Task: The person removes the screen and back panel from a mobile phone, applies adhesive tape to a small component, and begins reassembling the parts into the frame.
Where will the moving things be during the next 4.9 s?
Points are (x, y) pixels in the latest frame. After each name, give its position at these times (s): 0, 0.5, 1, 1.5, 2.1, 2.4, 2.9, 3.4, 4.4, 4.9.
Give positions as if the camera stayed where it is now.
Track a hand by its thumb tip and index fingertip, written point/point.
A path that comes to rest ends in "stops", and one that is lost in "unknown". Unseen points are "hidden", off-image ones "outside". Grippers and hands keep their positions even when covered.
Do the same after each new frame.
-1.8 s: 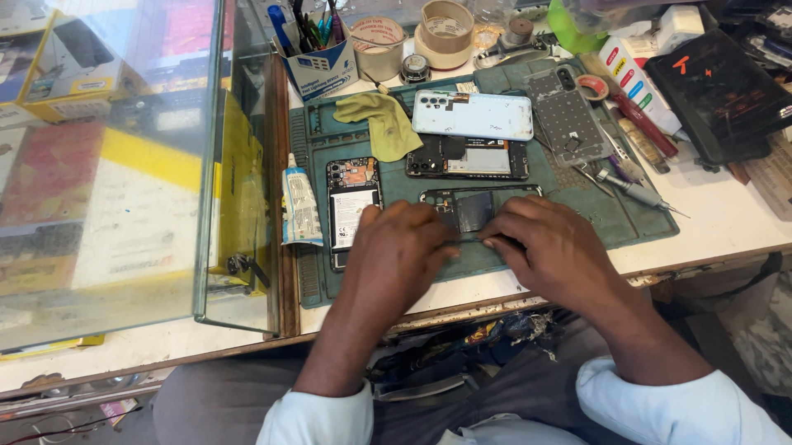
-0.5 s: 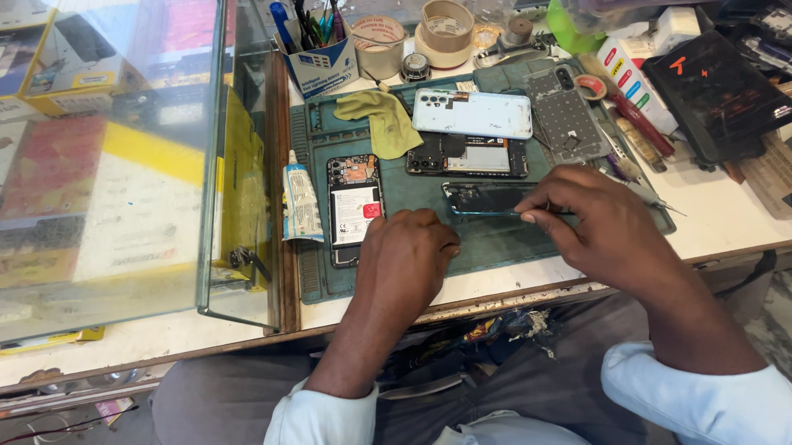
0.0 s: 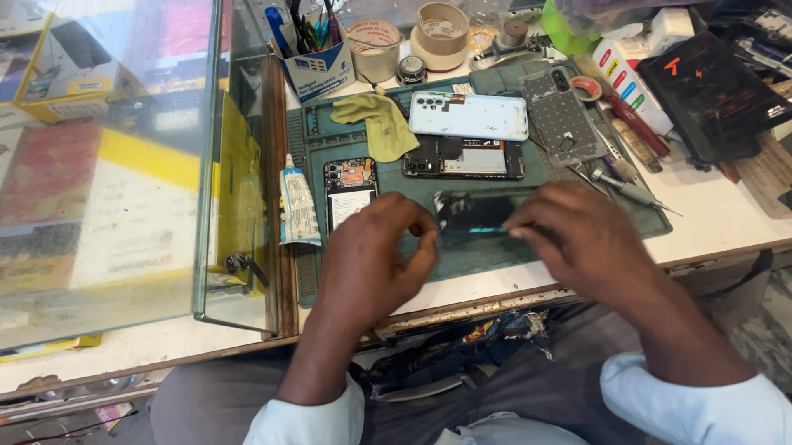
black and teal phone frame: (493, 213) (492, 218) (488, 235) (490, 241) (488, 239) (486, 238) (486, 237) (486, 238) (480, 237) (480, 236)
left hand: (426, 243)/(424, 236) (437, 229)/(432, 223) (446, 235)/(442, 230) (466, 257)/(463, 258) (464, 261)/(462, 260) (467, 261)/(466, 260) (470, 253)/(475, 255) (466, 282)/(462, 270) stops
right hand: (518, 236)/(517, 223) (511, 248)/(507, 238) (512, 268)/(500, 258) (510, 273)/(503, 264) (509, 268)/(500, 258) (502, 266)/(497, 254) (493, 266)/(498, 254) (497, 268)/(494, 255) (493, 262)/(476, 257) (495, 267)/(482, 259)

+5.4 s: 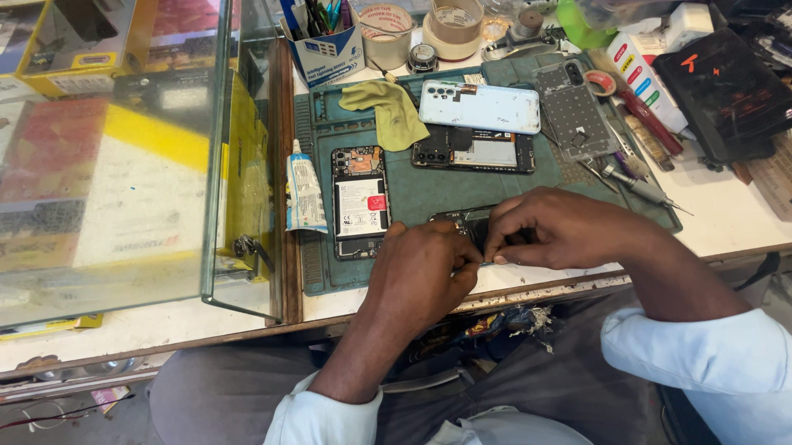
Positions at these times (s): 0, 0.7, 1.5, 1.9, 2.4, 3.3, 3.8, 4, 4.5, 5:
black and teal phone frame: (488, 231) (489, 231) (491, 232) (492, 231) (492, 232) (493, 231) (495, 233) (497, 234) (482, 177) (480, 179)
left hand: (470, 271)/(472, 263) (472, 267)/(472, 264) (473, 269)/(471, 265) (472, 270)/(474, 264) (471, 269)/(474, 263) (477, 273)/(484, 260) (479, 267)/(485, 262) (481, 272)/(485, 261) (442, 227)/(446, 211) (441, 232)/(446, 217)
right hand: (503, 264)/(487, 257) (498, 275)/(487, 262) (500, 275)/(490, 261) (511, 271)/(494, 255) (506, 269)/(499, 258) (509, 268)/(512, 241) (522, 254)/(522, 232) (526, 231)/(527, 209) (540, 191)/(544, 185) (479, 220)/(483, 202)

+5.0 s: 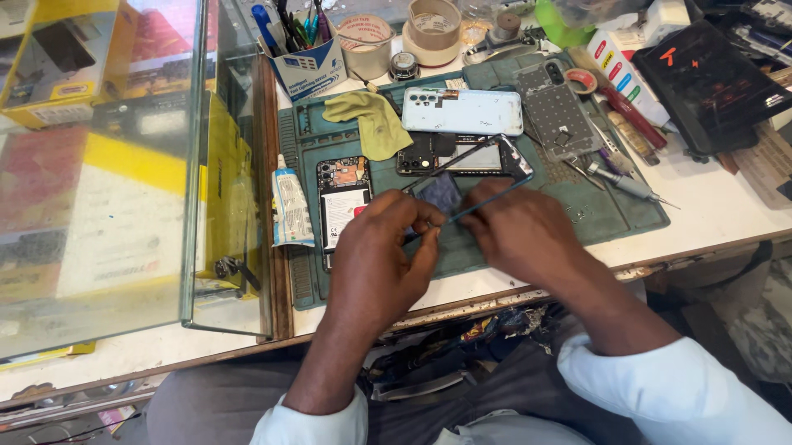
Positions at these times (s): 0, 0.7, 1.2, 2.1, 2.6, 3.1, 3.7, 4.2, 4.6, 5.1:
black and teal phone frame: (465, 183) (489, 232) (489, 236) (496, 240) stops
cream masking tape roll: (432, 44) (432, 44) (432, 44) (432, 44) (432, 44) (432, 44) (435, 48) outside (638, 105) (657, 140)
thin brown tape roll: (434, 21) (434, 21) (434, 21) (434, 21) (434, 21) (434, 21) (428, 23) outside (549, 24) (493, 31)
left hand: (431, 238)/(434, 222) (465, 264)/(478, 259) (465, 271)/(475, 268) (449, 247)/(438, 231) (420, 131)/(414, 126) (406, 71)/(405, 59) (419, 53)/(421, 46) (537, 49)/(516, 22) (518, 69)/(510, 67) (457, 58)/(462, 46)
right hand: (471, 222)/(474, 204) (507, 188)/(514, 181) (506, 193)/(509, 185) unknown

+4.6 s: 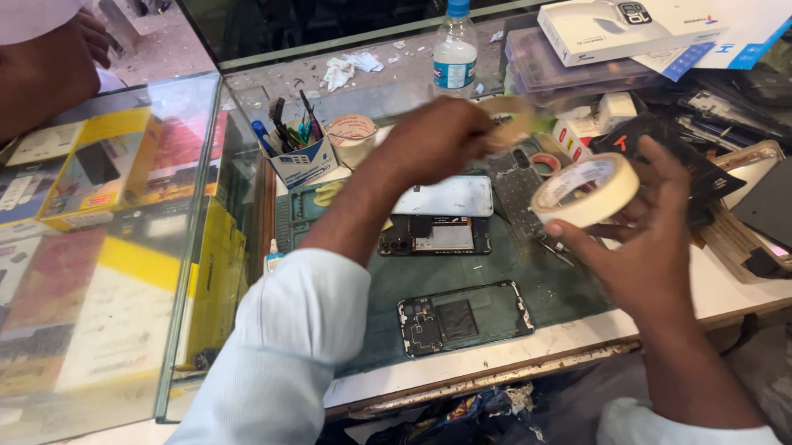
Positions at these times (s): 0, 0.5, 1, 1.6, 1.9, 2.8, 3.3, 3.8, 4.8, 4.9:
cream masking tape roll: (585, 193) (603, 226) (556, 280) (466, 300) (470, 290) (458, 322) (447, 334) (434, 302) (437, 309) (437, 311)
thin brown tape roll: (505, 121) (457, 128) (411, 135) stops
small piece of masking tape: hidden hidden hidden hidden hidden hidden hidden (495, 324) (476, 316) (480, 318)
left hand: (490, 152)/(483, 149) (439, 140)/(443, 130) (510, 324)/(519, 279) (467, 326)/(472, 306) (442, 311)/(459, 293) (478, 376)/(456, 239) (446, 392)/(460, 256) (449, 351)/(438, 325) (454, 314)/(433, 329) (446, 302)/(430, 314)
right hand: (551, 227)/(639, 142) (582, 272)/(641, 183) (633, 238)/(524, 235) (514, 305)/(497, 262) (513, 297)/(506, 250) (506, 317)/(492, 284) (497, 331)/(499, 313) (511, 326)/(521, 327) (494, 328)/(502, 316) (508, 329)/(514, 317)

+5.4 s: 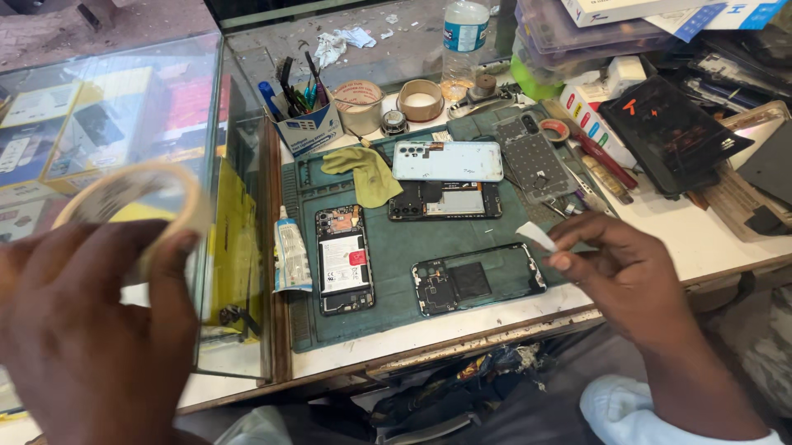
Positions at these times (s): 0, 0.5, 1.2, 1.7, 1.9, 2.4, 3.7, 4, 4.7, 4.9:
cream masking tape roll: (134, 222) (116, 240) stops
small piece of masking tape: (536, 235) (511, 271) (501, 280) (548, 271) (542, 277) (512, 264) (480, 269) (480, 269) (493, 271) (507, 266)
left hand: (180, 235)/(161, 240) (406, 307)/(378, 264) (484, 289)/(479, 285) (460, 311)/(470, 296) (448, 319)/(469, 298) (450, 318)/(465, 285) (457, 320)/(455, 303) (457, 316)/(457, 301) (459, 318)/(466, 301) (459, 313)/(470, 302)
right hand: (557, 262)/(560, 251) (528, 292)/(536, 283) (515, 300)/(513, 268) (558, 273)/(556, 265) (553, 280)/(551, 272) (505, 301)/(520, 262) (487, 307)/(492, 255) (489, 310)/(494, 260) (496, 307)/(506, 269) (505, 304)/(515, 264)

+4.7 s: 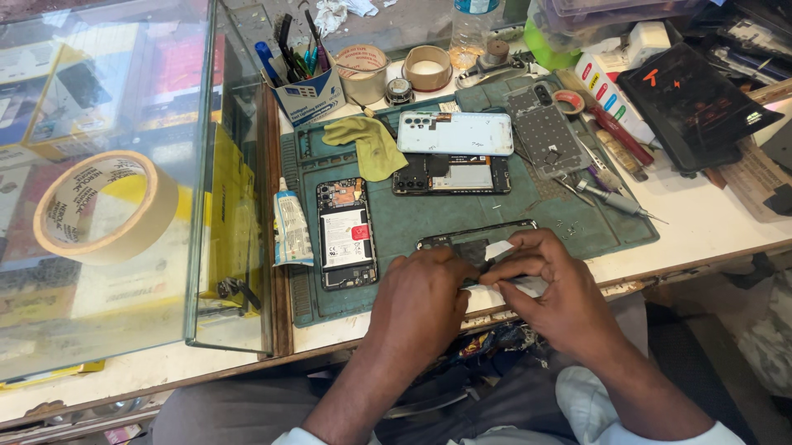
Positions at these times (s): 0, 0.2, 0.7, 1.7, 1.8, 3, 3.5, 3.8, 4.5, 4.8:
black and teal phone frame: (480, 253) (480, 254) (482, 253) (483, 213) (478, 200) (475, 202) (477, 202) stops
small piece of masking tape: (497, 250) (512, 245) (517, 239) (565, 217) (526, 223) (483, 253) stops
left hand: (462, 296)/(470, 279) (462, 291)/(474, 281) (465, 287)/(481, 279) (450, 250)/(456, 234) (449, 246)/(456, 227) (464, 260)/(474, 234) (464, 261)/(476, 236) (465, 262)/(476, 238) stops
right hand: (499, 286)/(512, 248) (508, 283)/(521, 243) (516, 276)/(531, 236) (556, 233)/(572, 211) (530, 237)/(537, 216) (495, 239)/(489, 240) (494, 240)/(489, 238) (494, 243)/(490, 241) stops

